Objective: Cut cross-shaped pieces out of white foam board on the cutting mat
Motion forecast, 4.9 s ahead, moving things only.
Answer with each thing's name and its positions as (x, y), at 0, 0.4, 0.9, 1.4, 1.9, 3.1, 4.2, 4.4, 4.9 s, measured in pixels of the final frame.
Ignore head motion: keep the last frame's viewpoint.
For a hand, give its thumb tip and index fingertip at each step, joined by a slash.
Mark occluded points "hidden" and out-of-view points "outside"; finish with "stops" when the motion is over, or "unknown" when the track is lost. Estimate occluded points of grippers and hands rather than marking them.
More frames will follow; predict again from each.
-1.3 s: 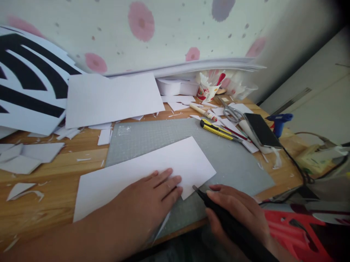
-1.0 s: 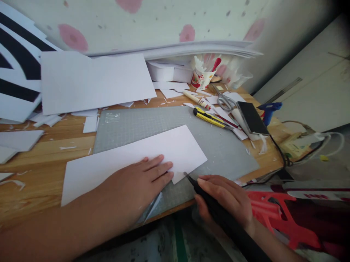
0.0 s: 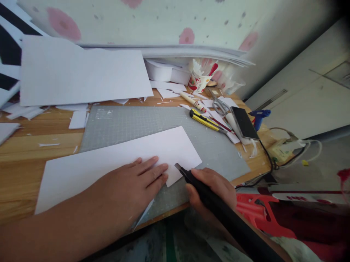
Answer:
black utility knife: (227, 215) (222, 209) (222, 210) (226, 230) (242, 223) (232, 228) (266, 216) (267, 211) (232, 166)
white foam board piece with tabs: (131, 155) (131, 155) (131, 155) (132, 153) (134, 153) (133, 154) (155, 146) (161, 151) (166, 143)
left hand: (154, 190)/(167, 179) (156, 191)/(166, 180) (152, 188)/(167, 179) (148, 188)/(168, 178) (149, 185)/(166, 177) (146, 189)/(167, 178) (138, 168)/(169, 152) (141, 154)/(170, 151) (156, 182)/(163, 145)
right hand: (192, 186)/(191, 174) (189, 183)/(187, 171) (187, 183)/(183, 172) (196, 198)/(192, 187) (203, 189)/(205, 177) (194, 195)/(191, 184) (207, 204)/(208, 192) (208, 200)/(208, 188) (193, 158)/(194, 151)

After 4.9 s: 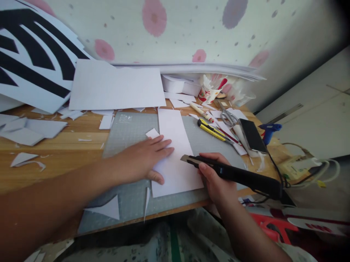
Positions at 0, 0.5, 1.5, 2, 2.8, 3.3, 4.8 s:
black utility knife: (234, 174) (227, 173) (213, 187) (214, 195) (218, 211) (222, 221) (213, 187)
left hand: (163, 181)/(171, 149) (153, 179)/(167, 152) (165, 171)/(167, 163) (166, 171)/(164, 165) (163, 172)/(162, 166) (162, 172)/(162, 165) (162, 175)/(163, 165)
right hand: (198, 163)/(199, 157) (189, 162)/(191, 155) (181, 168)/(182, 159) (181, 172)/(181, 164) (185, 184)/(184, 175) (187, 190)/(187, 182) (183, 168)/(181, 159)

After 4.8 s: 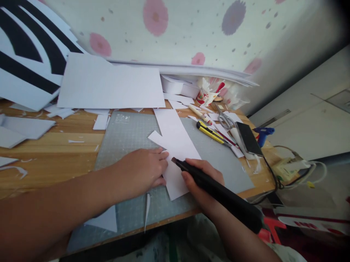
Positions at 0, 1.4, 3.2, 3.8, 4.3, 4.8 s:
black utility knife: (219, 192) (214, 199) (274, 195) (257, 193) (260, 205) (260, 211)
wide white foam strip: hidden hidden (144, 118) (121, 125) stops
left hand: (161, 179)/(163, 168) (162, 179)/(163, 167) (138, 120)/(133, 130) (158, 160)/(158, 154) (161, 151)/(162, 148) (153, 151)/(156, 150)
right hand: (185, 172)/(184, 163) (182, 175)/(181, 166) (239, 173)/(238, 169) (220, 173)/(219, 169) (228, 184)/(230, 174) (215, 186)/(217, 175)

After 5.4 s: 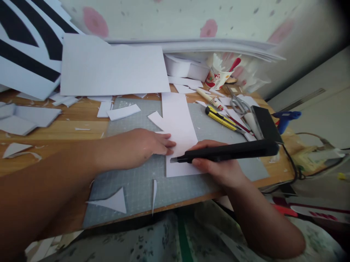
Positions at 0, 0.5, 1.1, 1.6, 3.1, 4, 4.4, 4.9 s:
black utility knife: (227, 152) (222, 155) (226, 161) (229, 163) (239, 159) (286, 142) (227, 159) (226, 164)
left hand: (159, 153)/(174, 156) (159, 154)/(174, 160) (150, 150)/(172, 160) (147, 151)/(170, 160) (154, 157)/(173, 164) (147, 155)/(171, 162) (149, 153)/(170, 162) (154, 154)/(171, 164)
right hand: (189, 162)/(189, 156) (183, 165)/(182, 159) (186, 167)/(185, 166) (188, 168)/(194, 172) (203, 166)/(199, 167) (246, 151)/(242, 148) (187, 166)/(190, 166) (187, 166)/(190, 168)

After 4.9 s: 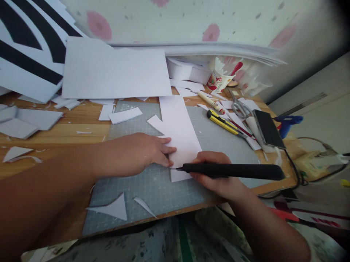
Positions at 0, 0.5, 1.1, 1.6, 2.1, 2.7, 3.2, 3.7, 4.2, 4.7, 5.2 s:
black utility knife: (230, 170) (244, 169) (265, 157) (271, 197) (257, 225) (309, 237) hidden outside (305, 253) (296, 220) (293, 225)
white foam board piece with tabs: (179, 132) (179, 132) (180, 132) (180, 133) (184, 134) (211, 145) (256, 125) (196, 81) (192, 89) (195, 107) (187, 108)
narrow white foam strip: hidden hidden hidden hidden hidden hidden (252, 196) (225, 173) (212, 160) (209, 167) (206, 174)
left hand: (156, 158)/(172, 169) (144, 159)/(172, 166) (152, 156)/(173, 166) (158, 152)/(164, 141) (162, 139)/(163, 132) (189, 158)/(179, 146) (223, 178)/(194, 139) (189, 135)/(170, 132) (176, 123)/(163, 123) (184, 142)/(174, 133) (185, 141)/(173, 140)
right hand: (190, 172)/(192, 174) (206, 174)/(204, 174) (237, 168)/(224, 166) (224, 171)/(226, 152) (229, 179)/(235, 163) (256, 197)/(233, 170) (279, 261)/(275, 205) (227, 220)/(243, 174) (239, 194)/(246, 164) (237, 188)/(241, 164) (245, 192)/(235, 171)

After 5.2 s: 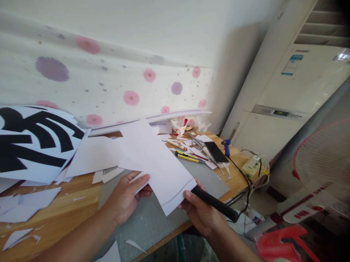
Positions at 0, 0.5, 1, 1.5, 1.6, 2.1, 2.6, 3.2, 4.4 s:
black utility knife: (211, 201) (212, 188) (194, 208) (194, 205) (193, 204) (192, 204) (214, 194) (215, 198) (233, 198)
white foam board piece with tabs: (152, 160) (151, 157) (166, 180) (170, 183) stops
narrow white foam strip: (179, 198) (187, 189) (192, 174) stops
left hand: (152, 175)/(150, 178) (149, 171)/(144, 173) (168, 193)/(166, 197) (157, 204)/(159, 199) (158, 212)/(164, 200) (158, 205)/(164, 199) (162, 204)/(165, 199) (161, 204)/(165, 198) (168, 225)/(176, 211)
right hand: (185, 192)/(187, 185) (190, 179)/(192, 173) (183, 197)/(184, 185) (189, 193)/(187, 183) (188, 193)/(186, 183) (186, 192)/(187, 180) (200, 184)/(203, 175) (199, 184)/(204, 175) (210, 183)/(206, 174)

